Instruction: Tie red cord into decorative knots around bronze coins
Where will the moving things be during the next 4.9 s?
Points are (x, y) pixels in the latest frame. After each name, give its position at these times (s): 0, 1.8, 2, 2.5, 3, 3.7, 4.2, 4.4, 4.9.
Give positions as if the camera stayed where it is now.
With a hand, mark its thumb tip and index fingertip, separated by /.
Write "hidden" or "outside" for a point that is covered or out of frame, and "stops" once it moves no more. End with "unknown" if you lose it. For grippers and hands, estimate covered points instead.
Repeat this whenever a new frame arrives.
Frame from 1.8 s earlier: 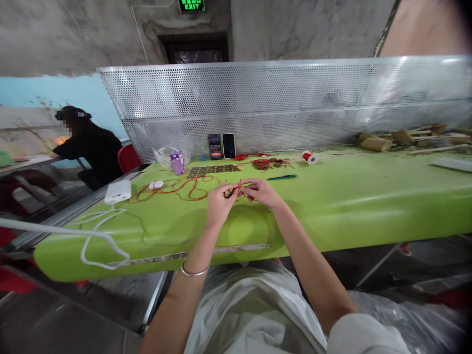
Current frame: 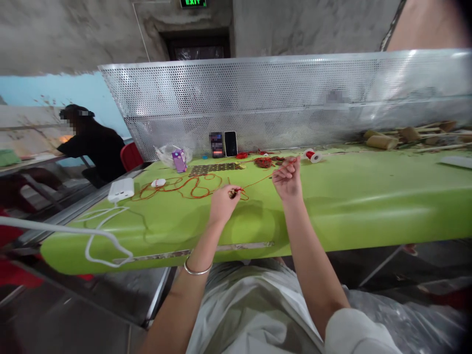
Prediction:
bronze coin charm tied with red cord: (233, 194) hidden hidden hidden (208, 187) (221, 191) (226, 193) (226, 191) (220, 191)
right hand: (297, 149)/(290, 165) (210, 150)/(223, 145) (210, 150)/(222, 146) (210, 149)/(223, 147) (219, 145)/(219, 147) (231, 183)/(228, 185) (234, 186)/(234, 187) (235, 184)/(235, 184) (231, 191)/(233, 195)

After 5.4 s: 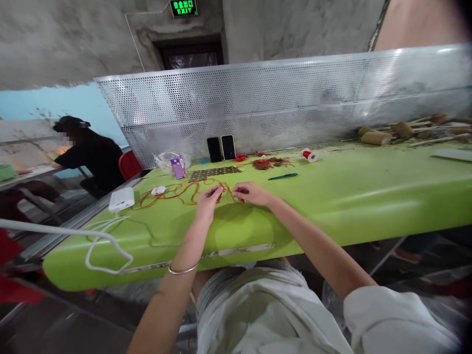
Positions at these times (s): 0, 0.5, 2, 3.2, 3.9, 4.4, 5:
bronze coin charm tied with red cord: (218, 194) (215, 194) (224, 197) (225, 197) (227, 195) (229, 198) (228, 199)
left hand: (220, 184)/(222, 185) (218, 184)/(220, 185) (229, 189)/(231, 190) (235, 194)/(236, 192) (234, 192)/(235, 190) (235, 191)/(235, 196) (235, 191)/(235, 197)
right hand: (233, 195)/(235, 198) (234, 195)/(236, 198) (234, 189)/(230, 187) (233, 187)/(236, 200) (234, 187)/(238, 194) (234, 187)/(236, 194) (238, 180)/(239, 182)

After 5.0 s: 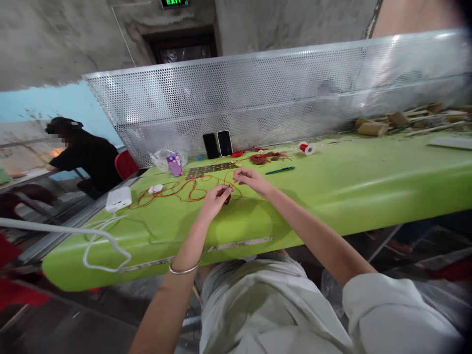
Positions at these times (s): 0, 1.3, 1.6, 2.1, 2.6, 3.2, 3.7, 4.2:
right hand: (234, 176)/(235, 177) (229, 196)/(229, 198) (243, 169)/(239, 175) (261, 152)/(252, 152) (274, 153)/(274, 143) (276, 151)/(278, 140) (238, 192)/(236, 190) (237, 195)/(237, 193)

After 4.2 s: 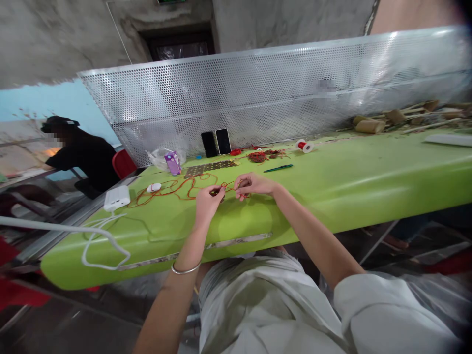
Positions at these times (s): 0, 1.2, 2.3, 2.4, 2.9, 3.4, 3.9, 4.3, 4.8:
bronze coin charm tied with red cord: (216, 192) (224, 195) (230, 201) (230, 201) (227, 198) (216, 191) (213, 190) (221, 193) (223, 196)
left hand: (225, 186)/(224, 191) (235, 194)/(232, 198) (240, 201)/(238, 202) (240, 203)/(239, 204) (238, 198)/(235, 199) (221, 183)/(221, 185) (217, 180)/(218, 183) (232, 190)/(230, 193) (231, 188)/(230, 193)
right hand: (235, 193)/(235, 191) (233, 196)/(233, 192) (275, 143)/(271, 139) (272, 143)/(270, 139) (239, 154)/(239, 156) (225, 189)/(227, 190) (230, 192)/(234, 194) (224, 183)/(228, 187) (224, 181)/(228, 182)

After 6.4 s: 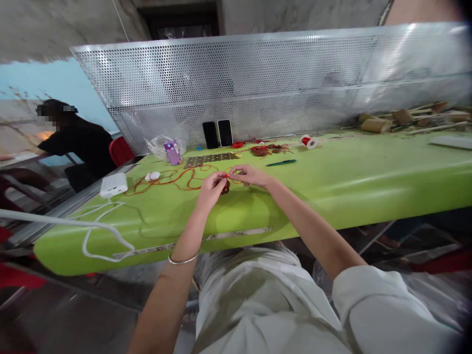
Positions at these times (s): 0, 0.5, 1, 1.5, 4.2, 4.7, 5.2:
bronze coin charm tied with red cord: (224, 185) (224, 185) (224, 184) (224, 185) (232, 182) (232, 183) (234, 179)

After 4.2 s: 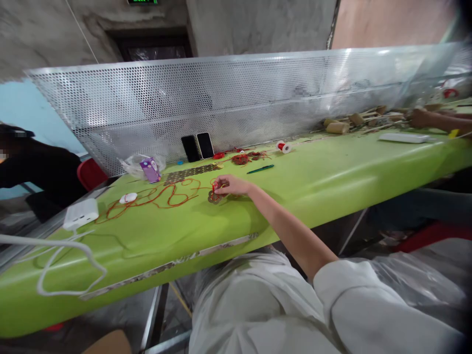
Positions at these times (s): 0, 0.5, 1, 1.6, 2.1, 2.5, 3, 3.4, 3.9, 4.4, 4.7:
bronze coin charm tied with red cord: (215, 195) (214, 195) (216, 192) (215, 193) (216, 194) (215, 191) (206, 189) (197, 188) (202, 189) (211, 191) (214, 192)
right hand: (214, 194)/(216, 190) (214, 194)/(216, 190) (214, 193)/(216, 189) (217, 192)/(217, 188) (219, 194)/(218, 188) (219, 189)/(219, 185) (216, 187)/(212, 177) (221, 187)/(215, 183) (211, 185)/(213, 192) (216, 183)/(215, 187) (215, 182)/(215, 186)

